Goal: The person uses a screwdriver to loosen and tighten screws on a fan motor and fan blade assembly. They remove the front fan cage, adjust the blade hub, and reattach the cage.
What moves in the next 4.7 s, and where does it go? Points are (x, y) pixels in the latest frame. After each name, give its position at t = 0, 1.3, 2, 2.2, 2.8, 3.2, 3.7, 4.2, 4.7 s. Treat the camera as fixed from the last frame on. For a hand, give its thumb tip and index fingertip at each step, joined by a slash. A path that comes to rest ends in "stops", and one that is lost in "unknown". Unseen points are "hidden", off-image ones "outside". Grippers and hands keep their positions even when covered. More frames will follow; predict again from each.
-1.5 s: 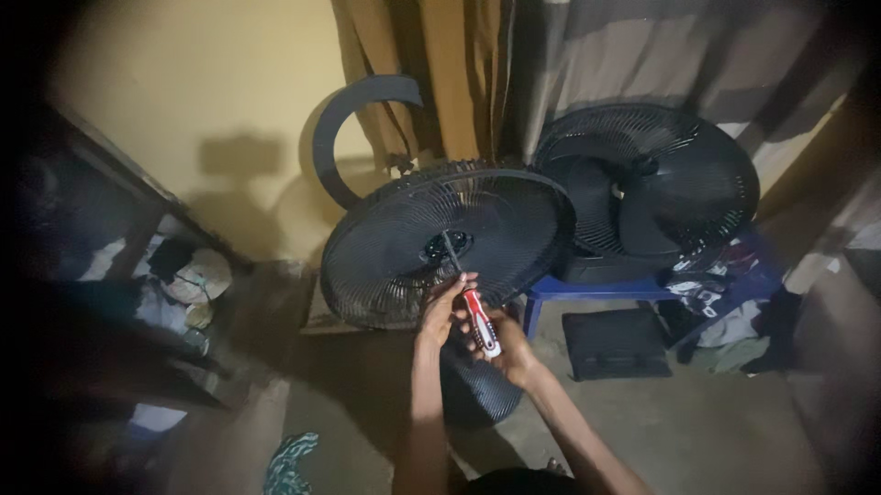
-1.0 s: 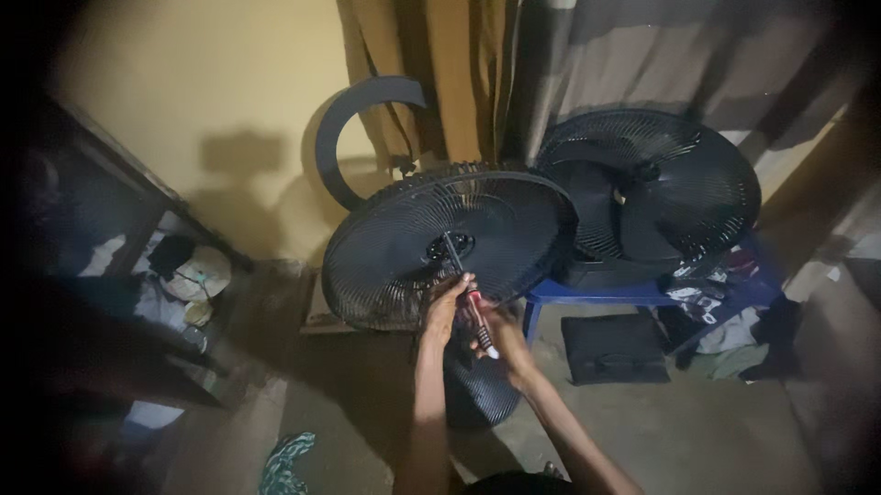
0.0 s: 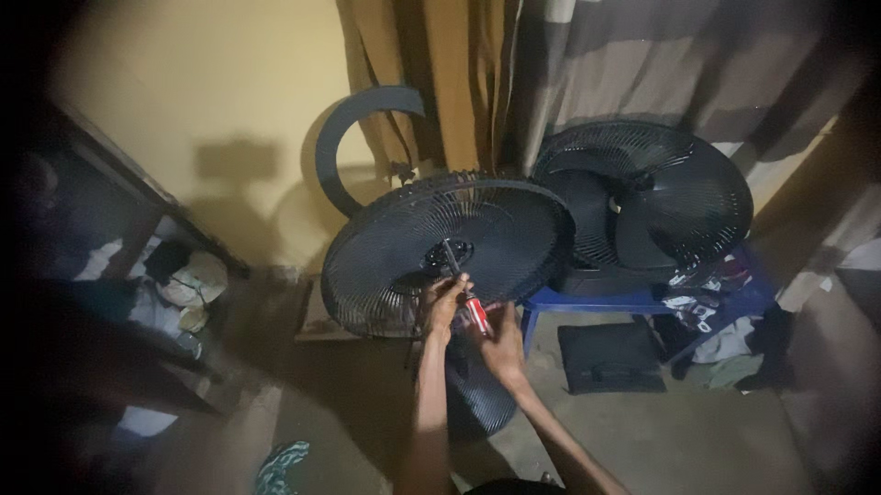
red and white screwdriver: (471, 301) (473, 300) (472, 296) (473, 297) (496, 330) (554, 324) (684, 303) (697, 235) (673, 205)
left hand: (466, 275)/(467, 278) (466, 274)/(468, 275) (460, 270)/(465, 267) (459, 268)/(466, 265) (466, 271)/(452, 253) (536, 271)/(553, 269) (649, 273)/(650, 270) (664, 220)/(658, 216) (640, 213)/(633, 206)
right hand: (472, 318)/(502, 295) (477, 309)/(497, 293) (489, 311)/(475, 306) (491, 305)/(469, 304) (510, 350)/(499, 339) (558, 355)/(550, 340) (662, 309)/(647, 303) (683, 245)/(672, 239) (671, 220)/(668, 220)

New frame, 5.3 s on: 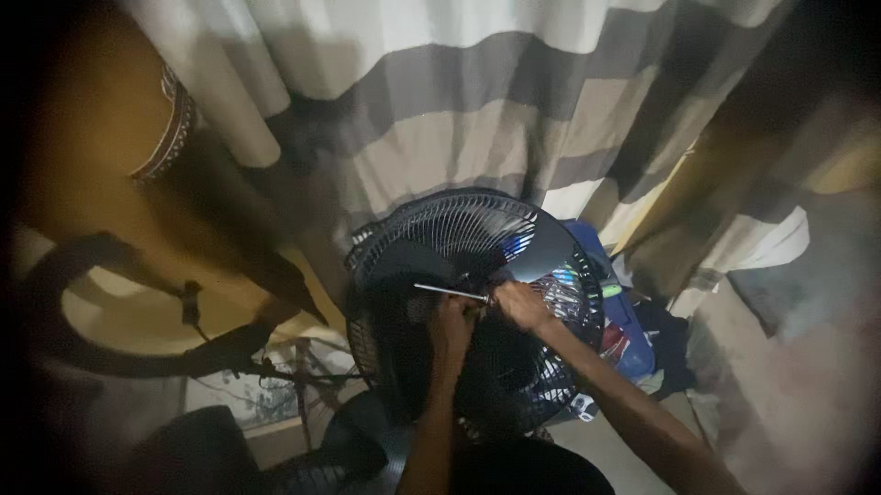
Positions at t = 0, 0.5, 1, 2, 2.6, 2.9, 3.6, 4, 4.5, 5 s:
red and white screwdriver: (485, 298) (484, 292) (517, 276) (506, 276) (505, 271) (515, 272) (521, 266) (523, 264) (516, 258) (512, 266)
black three-blade fan propeller: (471, 290) (471, 284) (475, 271) (479, 257) (478, 249) (469, 249) (473, 259) (473, 256) (474, 264) (478, 269)
left hand: (473, 310)/(471, 303) (491, 304)/(481, 299) (469, 281)/(461, 279) (488, 259)/(471, 237) (490, 252)/(470, 230) (472, 256)/(449, 239) (472, 272)/(456, 265) (470, 269)/(457, 262) (474, 274)/(469, 270) (483, 282)/(495, 281)
right hand: (497, 294)/(504, 303) (493, 286)/(496, 289) (508, 280)/(509, 276) (510, 257)/(496, 260) (507, 258)/(496, 257) (515, 260)/(498, 248) (514, 257)/(501, 251) (519, 256)/(504, 246) (500, 259)/(489, 252) (501, 258)/(486, 257)

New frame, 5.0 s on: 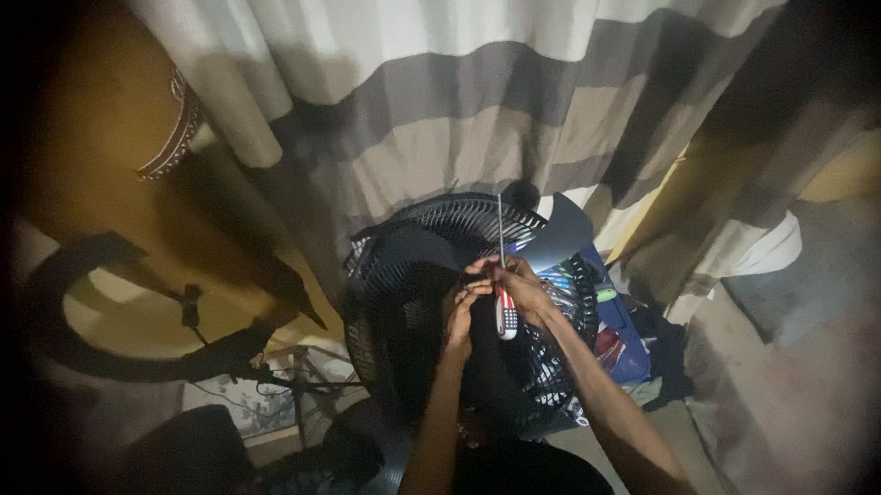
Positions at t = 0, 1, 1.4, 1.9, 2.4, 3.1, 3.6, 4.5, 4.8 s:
red and white screwdriver: (502, 275) (510, 292) (495, 314) (479, 338) (461, 419) outside outside outside outside
black three-blade fan propeller: (471, 279) (461, 299) stops
left hand: (476, 293)/(488, 291) (462, 300)/(441, 287) (482, 316)/(476, 302) (468, 325)/(464, 319) (400, 373)/(405, 364) outside outside outside outside
right hand: (491, 268)/(477, 267) (501, 278)/(486, 272) (488, 294)/(477, 271) (472, 316)/(454, 292) (455, 423)/(437, 403) outside outside outside outside

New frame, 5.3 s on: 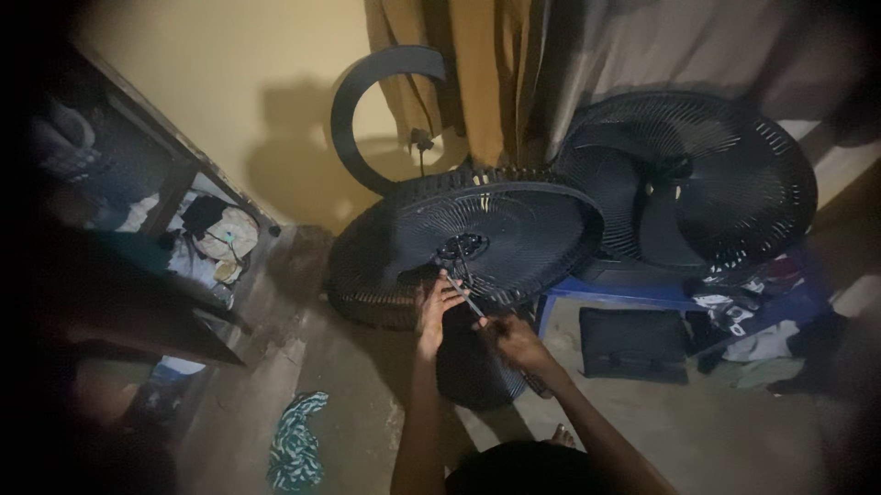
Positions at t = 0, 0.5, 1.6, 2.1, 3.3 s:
red and white screwdriver: (490, 326) (487, 323) (486, 329) (486, 322) (469, 325)
right hand: (484, 331)/(478, 333) (479, 325)/(492, 320) (478, 319)/(463, 334) (483, 329)/(496, 328) (463, 308)/(460, 316)

